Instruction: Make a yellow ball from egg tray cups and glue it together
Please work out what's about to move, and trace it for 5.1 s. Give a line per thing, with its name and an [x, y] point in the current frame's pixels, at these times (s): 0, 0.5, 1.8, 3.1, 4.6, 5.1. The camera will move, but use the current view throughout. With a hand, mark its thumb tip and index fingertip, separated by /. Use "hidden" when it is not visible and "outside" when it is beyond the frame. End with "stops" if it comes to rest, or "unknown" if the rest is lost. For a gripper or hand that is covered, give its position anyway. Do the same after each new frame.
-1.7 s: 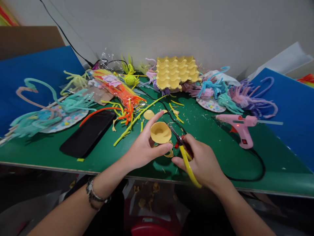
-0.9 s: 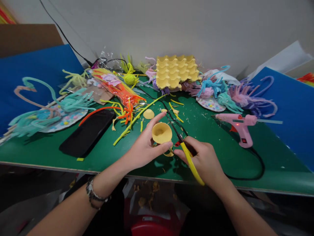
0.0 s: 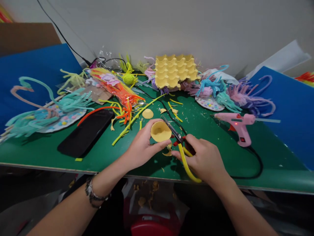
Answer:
yellow egg tray cup: [160, 132] [157, 133] [158, 129] [159, 127] [167, 134] [167, 135]
left hand: [170, 140]/[164, 124] [170, 141]/[156, 126] [169, 138]/[162, 111] [168, 133]/[165, 113] [175, 144]/[169, 122] [176, 146]/[167, 133]
right hand: [171, 149]/[186, 151] [165, 153]/[179, 147] [166, 150]/[179, 146] [167, 150]/[179, 146] [169, 151]/[183, 144] [170, 154]/[185, 148]

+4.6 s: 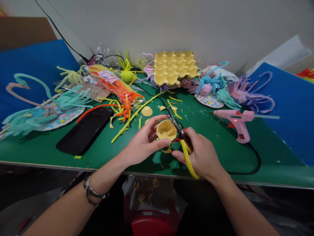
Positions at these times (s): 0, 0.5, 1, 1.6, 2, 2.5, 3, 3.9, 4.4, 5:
yellow egg tray cup: [166, 131] [166, 132] [165, 129] [166, 131] [165, 130] [165, 130] [164, 130] [161, 127] [161, 126] [160, 129]
left hand: [174, 141]/[169, 119] [176, 143]/[166, 130] [174, 140]/[167, 128] [172, 139]/[170, 127] [173, 139]/[169, 127] [168, 135]/[172, 127] [169, 135]/[171, 129] [163, 134]/[166, 122] [169, 137]/[162, 112] [171, 141]/[165, 124]
right hand: [169, 148]/[182, 142] [170, 150]/[185, 145] [172, 151]/[186, 145] [170, 151]/[184, 146] [175, 145]/[187, 149] [169, 147]/[180, 142] [171, 147]/[182, 148] [172, 141]/[183, 140] [171, 143]/[181, 140] [169, 143]/[178, 140]

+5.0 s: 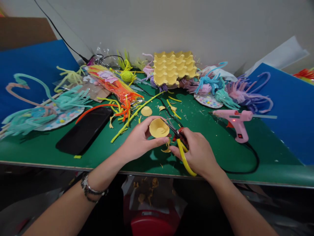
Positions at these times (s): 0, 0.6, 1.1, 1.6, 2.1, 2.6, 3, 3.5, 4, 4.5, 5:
yellow egg tray cup: [159, 128] [160, 130] [162, 132] [161, 133] stops
left hand: [170, 140]/[164, 123] [171, 140]/[167, 118] [170, 140]/[169, 117] [170, 143]/[173, 125] [171, 145]/[174, 126] [170, 145]/[174, 129] [169, 145]/[173, 128] [170, 144]/[172, 127] [169, 144]/[172, 128] [168, 143]/[171, 127] [169, 142]/[172, 123]
right hand: [168, 143]/[177, 139] [166, 144]/[177, 140] [168, 147]/[180, 143] [167, 147]/[178, 141] [167, 150]/[180, 145] [167, 151]/[180, 145] [167, 150]/[183, 148] [167, 151]/[181, 144] [168, 149]/[183, 147] [170, 148]/[185, 149] [166, 149]/[179, 142]

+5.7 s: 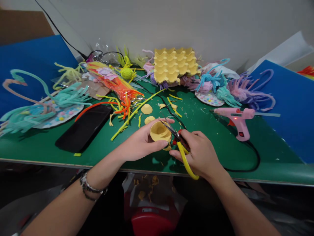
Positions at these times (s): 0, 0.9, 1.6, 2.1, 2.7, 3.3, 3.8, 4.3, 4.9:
yellow egg tray cup: [160, 132] [162, 131] [163, 134] [164, 134] [160, 134] [160, 134] [161, 133] [163, 137] [161, 140]
left hand: [171, 142]/[173, 123] [172, 142]/[175, 122] [175, 145]/[173, 130] [176, 146]/[173, 129] [174, 143]/[164, 128] [175, 143]/[167, 129] [176, 145]/[165, 130] [173, 146]/[172, 133] [172, 150]/[175, 138]
right hand: [168, 148]/[178, 144] [165, 149]/[178, 141] [167, 150]/[183, 145] [167, 154]/[182, 144] [166, 150]/[180, 143] [166, 151]/[181, 145] [169, 150]/[183, 147] [166, 151]/[179, 142] [168, 155]/[182, 147]

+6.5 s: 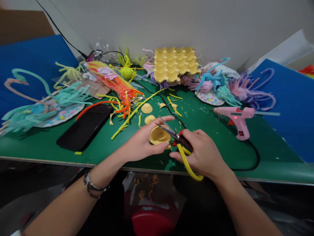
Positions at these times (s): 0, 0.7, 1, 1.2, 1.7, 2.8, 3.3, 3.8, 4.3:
yellow egg tray cup: [159, 136] [158, 129] [159, 129] [160, 131] [161, 131] [161, 128] [162, 131] [158, 129] [155, 130]
scissors with yellow and red handles: [179, 143] [184, 139] [185, 138] [182, 139] [180, 140] [182, 139] [181, 140] [181, 140] [183, 140]
left hand: [170, 143]/[174, 121] [169, 140]/[171, 119] [171, 141]/[168, 125] [174, 142]/[164, 127] [172, 140]/[165, 132] [169, 133]/[165, 131] [169, 134]/[163, 135] [155, 120]/[158, 138] [145, 114]/[151, 137]
right hand: [168, 151]/[182, 146] [173, 142]/[186, 149] [169, 145]/[182, 140] [168, 146]/[179, 140] [168, 146]/[179, 143] [169, 144]/[181, 138] [170, 145]/[180, 141] [169, 144]/[181, 148] [167, 148]/[178, 143]

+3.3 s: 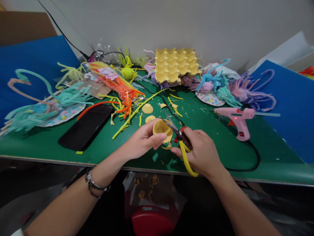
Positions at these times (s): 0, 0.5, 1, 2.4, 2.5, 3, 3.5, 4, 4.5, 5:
yellow egg tray cup: [162, 131] [159, 129] [155, 130] [156, 132] [156, 133] [154, 136] [153, 138] [153, 134] [162, 126] [163, 126]
scissors with yellow and red handles: [181, 140] [181, 140] [184, 140] [178, 143] [180, 140] [176, 145] [176, 146] [177, 144] [182, 138] [183, 136]
left hand: [170, 134]/[164, 136] [156, 120]/[159, 138] [147, 114]/[152, 138] [153, 114]/[154, 139] [151, 114]/[152, 138] [150, 115]/[153, 138] [147, 115]/[151, 140] [147, 110]/[154, 140] [163, 124]/[158, 140] [167, 130]/[164, 134]
right hand: [170, 145]/[180, 141] [170, 145]/[181, 148] [168, 148]/[179, 143] [167, 151]/[180, 150] [169, 149]/[181, 148] [163, 156]/[177, 150] [165, 157]/[179, 153] [166, 149]/[177, 151] [168, 146]/[181, 147] [172, 140]/[184, 145]

